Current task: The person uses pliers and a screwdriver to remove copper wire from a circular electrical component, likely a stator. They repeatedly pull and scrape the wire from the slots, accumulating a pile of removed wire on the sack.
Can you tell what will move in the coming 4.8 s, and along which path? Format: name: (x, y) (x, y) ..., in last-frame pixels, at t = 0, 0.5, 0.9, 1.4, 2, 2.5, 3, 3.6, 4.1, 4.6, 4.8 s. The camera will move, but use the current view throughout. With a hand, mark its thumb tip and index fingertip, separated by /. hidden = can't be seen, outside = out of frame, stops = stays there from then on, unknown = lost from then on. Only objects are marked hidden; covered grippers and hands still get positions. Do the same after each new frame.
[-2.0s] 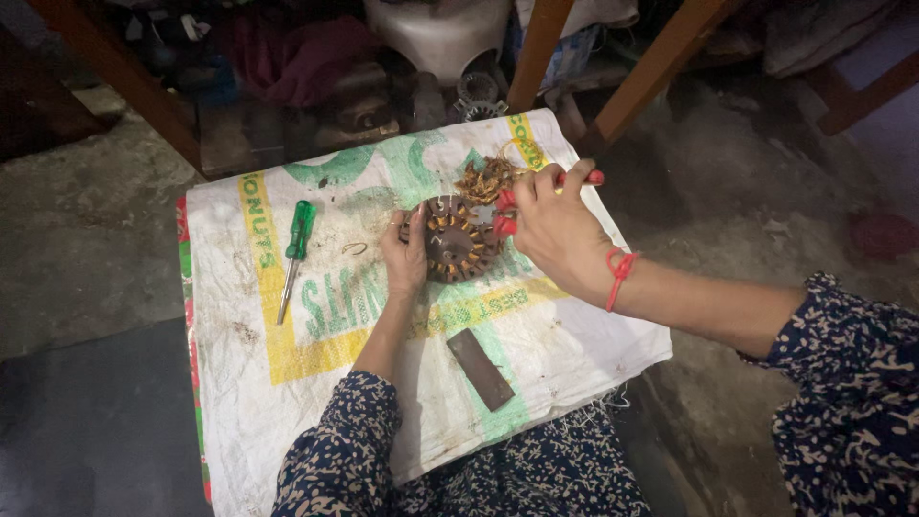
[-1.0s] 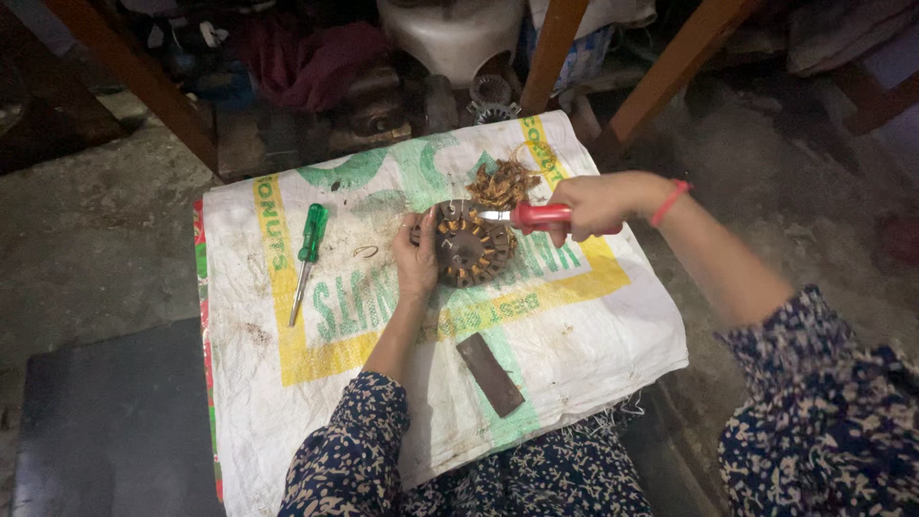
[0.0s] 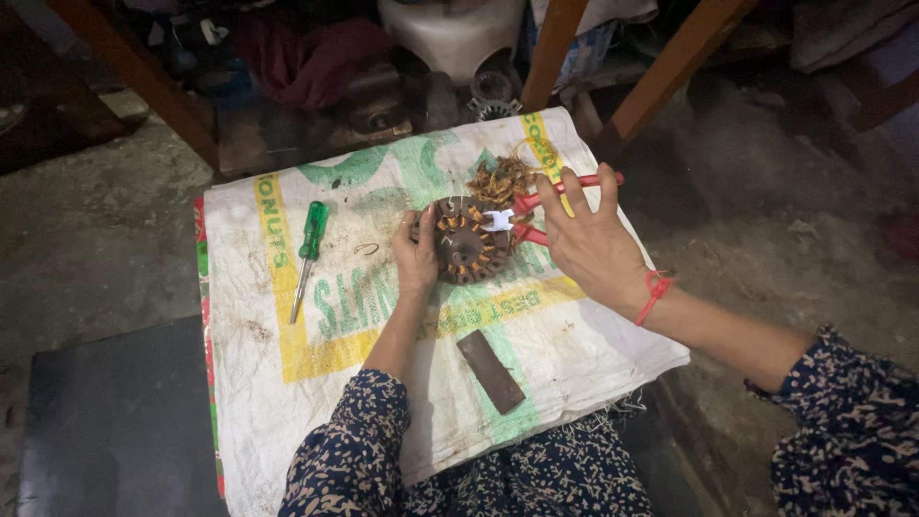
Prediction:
red-handled cutting pliers: (534, 217) (534, 218) (534, 207) (521, 260) (523, 264) (531, 256) (530, 251) (537, 238) (526, 251) (513, 256) (513, 257)
right hand: (565, 238)/(566, 211) (564, 238)/(575, 229) (581, 223)/(575, 218) (552, 298)/(534, 292) (544, 305)/(528, 291) (550, 288)/(524, 277) (550, 281)/(525, 276) (558, 255)/(541, 260) (525, 281)/(524, 272) (519, 280)/(528, 265) (510, 282)/(526, 268)

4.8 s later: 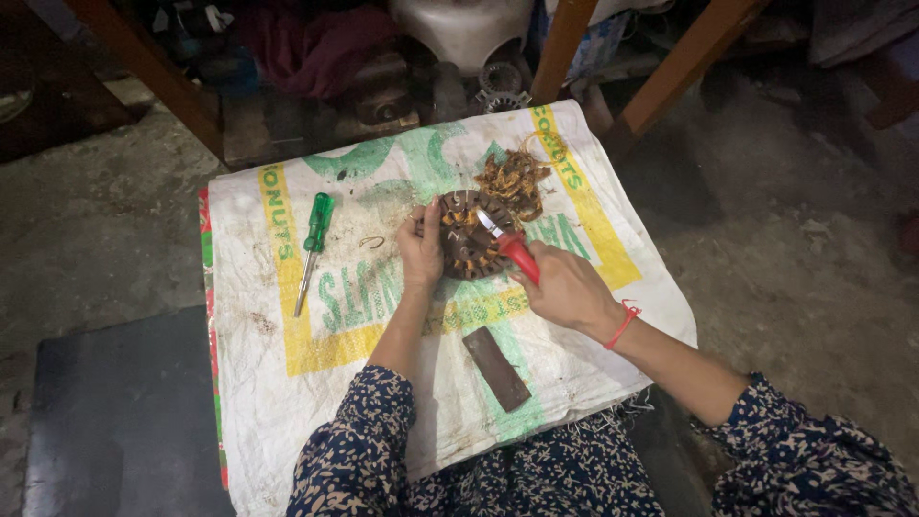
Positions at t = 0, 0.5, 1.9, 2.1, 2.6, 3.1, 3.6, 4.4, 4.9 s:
round metal stator with copper windings: (472, 236) (472, 235) (469, 234) (472, 236) (472, 235) (469, 239) (460, 239) (442, 233) (451, 239)
red-handled cutting pliers: (518, 253) (534, 244) (516, 254) (514, 261) (554, 235) (524, 251) (525, 237) (521, 255) (521, 255)
green-handled screwdriver: (312, 251) (312, 251) (312, 251) (312, 251) (312, 251) (312, 251) (312, 251) (483, 241) (575, 219)
left hand: (434, 201)/(447, 209) (437, 204)/(446, 214) (432, 197)/(442, 214) (433, 204)/(440, 217) (430, 202)/(437, 219) (431, 206)/(439, 221) (402, 206)/(394, 198) (477, 226)/(471, 198) (447, 230)/(413, 206)
right hand: (515, 278)/(531, 264) (537, 264)/(535, 272) (545, 270)/(542, 246) (537, 285)/(530, 253) (557, 256)/(558, 248) (514, 281)/(533, 250) (515, 262)/(531, 243) (474, 282)/(470, 261) (548, 220)/(527, 224)

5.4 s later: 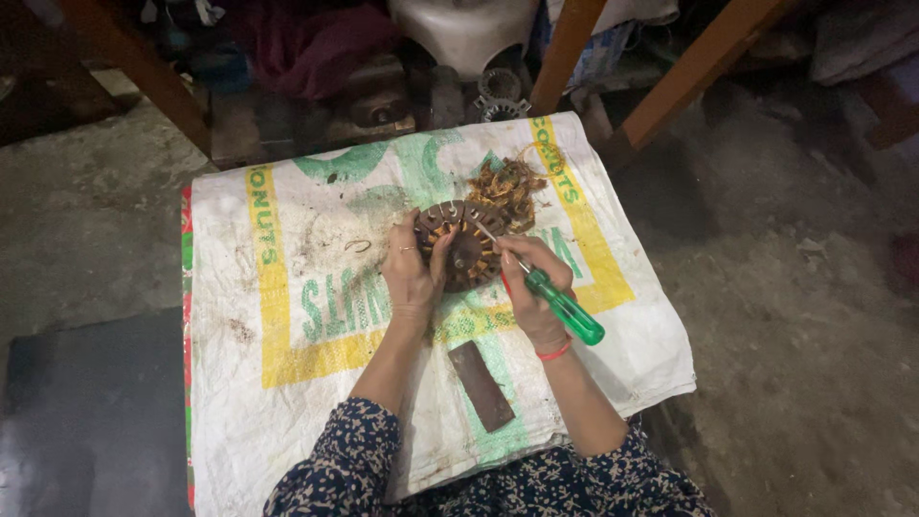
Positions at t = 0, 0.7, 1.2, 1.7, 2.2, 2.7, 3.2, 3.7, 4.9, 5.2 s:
green-handled screwdriver: (536, 279) (512, 253) (540, 244) (530, 220) (528, 253) (524, 250) (523, 249) (525, 249) (528, 249) (526, 241)
right hand: (506, 254)/(501, 241) (484, 225)/(488, 210) (509, 222)/(505, 217) (501, 203)/(505, 217) (495, 233)/(499, 233) (493, 227)/(498, 230) stops

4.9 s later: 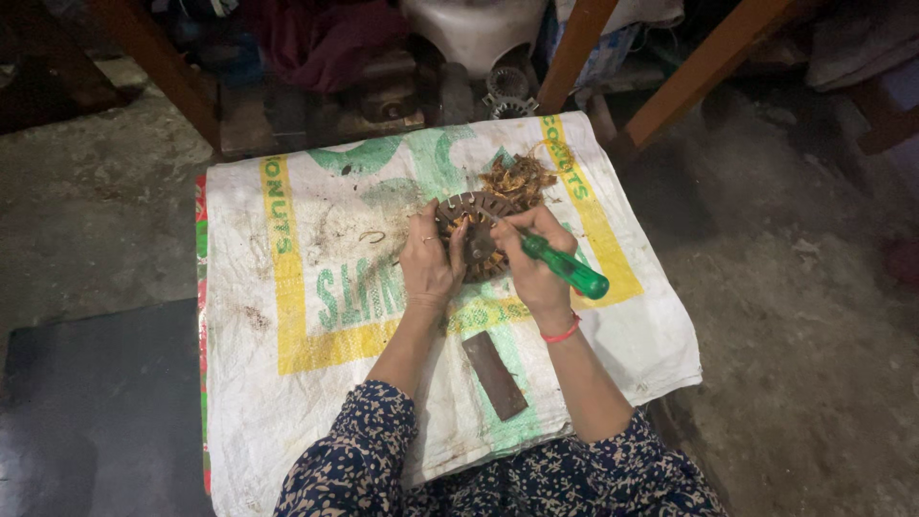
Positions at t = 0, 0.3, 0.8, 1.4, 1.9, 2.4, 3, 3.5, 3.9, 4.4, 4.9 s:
round metal stator with copper windings: (475, 237) (476, 237) (477, 237) (474, 236) (479, 236) (478, 235) (451, 238) (441, 241) (441, 237) (445, 225) (432, 207)
green-handled screwdriver: (534, 246) (532, 238) (525, 224) (514, 210) (542, 206) (532, 222) (566, 260) (538, 273) (535, 267) stops
left hand: (461, 224)/(436, 200) (461, 224)/(435, 200) (463, 223)/(436, 199) (461, 223)/(435, 199) (461, 225)/(435, 198) (463, 221)/(437, 195) (401, 217)/(413, 211) (380, 215)/(401, 216) (438, 208)/(433, 199) (430, 185)/(429, 190) (401, 214)/(394, 196)
right hand: (501, 222)/(503, 225) (500, 219)/(502, 224) (492, 212)/(498, 214) (489, 204)/(494, 210) (504, 198)/(509, 208) (501, 219)/(510, 224) (538, 234)/(539, 239) (516, 244)/(524, 249) (512, 239)/(522, 246) (510, 239)/(519, 245) (518, 236)/(524, 240)

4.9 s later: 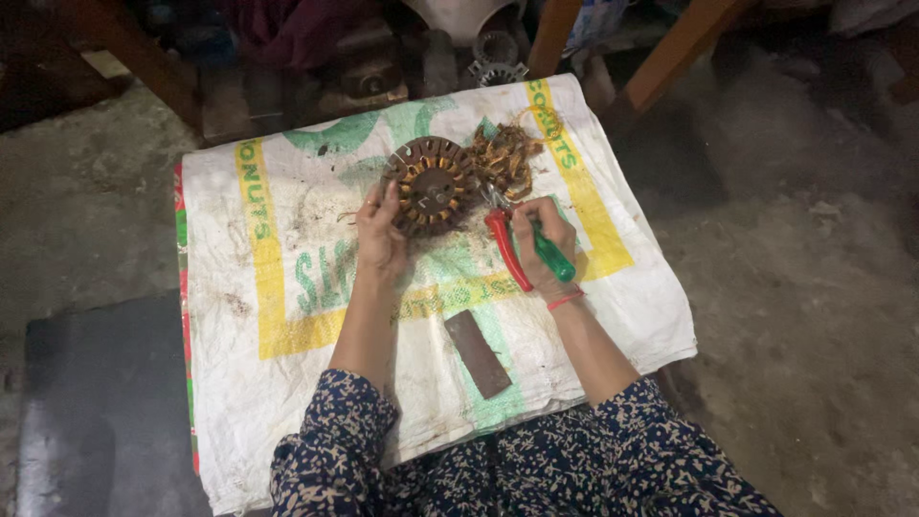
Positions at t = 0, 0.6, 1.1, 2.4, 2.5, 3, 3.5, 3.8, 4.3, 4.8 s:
green-handled screwdriver: (538, 240) (485, 276) (477, 259) (475, 251) (474, 241) (510, 267) (480, 269) (512, 273) (488, 264) (526, 255)
left hand: (398, 194)/(391, 176) (387, 196)/(397, 173) (405, 202)/(403, 176) (405, 212)/(408, 174) (404, 213)/(408, 174) (401, 216)/(407, 173) (406, 216)/(409, 173) (401, 217)/(409, 171) stops
right hand: (517, 211)/(523, 214) (459, 272)/(470, 263) (452, 247)/(464, 258) (458, 233)/(474, 251) (457, 226)/(473, 244) (488, 240)/(493, 259) (459, 244)/(475, 261) (481, 248)/(489, 261) (469, 248)/(482, 258) (500, 230)/(505, 247)

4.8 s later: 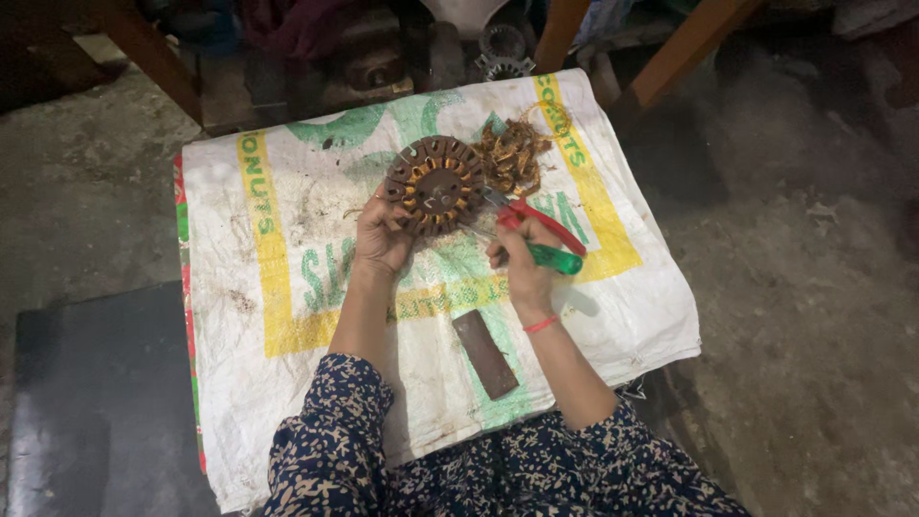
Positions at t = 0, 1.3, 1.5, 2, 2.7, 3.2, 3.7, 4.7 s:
green-handled screwdriver: (527, 251) (517, 260) (500, 254) (536, 243) (536, 201) (541, 194) stops
flat dark brown rectangular block: (485, 355) (485, 355) (485, 355) (485, 355) (485, 355) (486, 350) (517, 261) (515, 256)
left hand: (398, 212)/(403, 168) (399, 215)/(403, 169) (397, 214)/(404, 168) (400, 211)/(406, 167) (403, 203)/(407, 162) (405, 207)/(411, 164) (432, 183)/(423, 157) (491, 231)/(429, 153)
right hand: (501, 226)/(506, 243) (494, 232)/(505, 247) (478, 232)/(490, 243) (511, 222)/(514, 235) (540, 206)/(541, 220) (471, 346)/(496, 306) (502, 271)/(511, 258) (506, 252)/(513, 250)

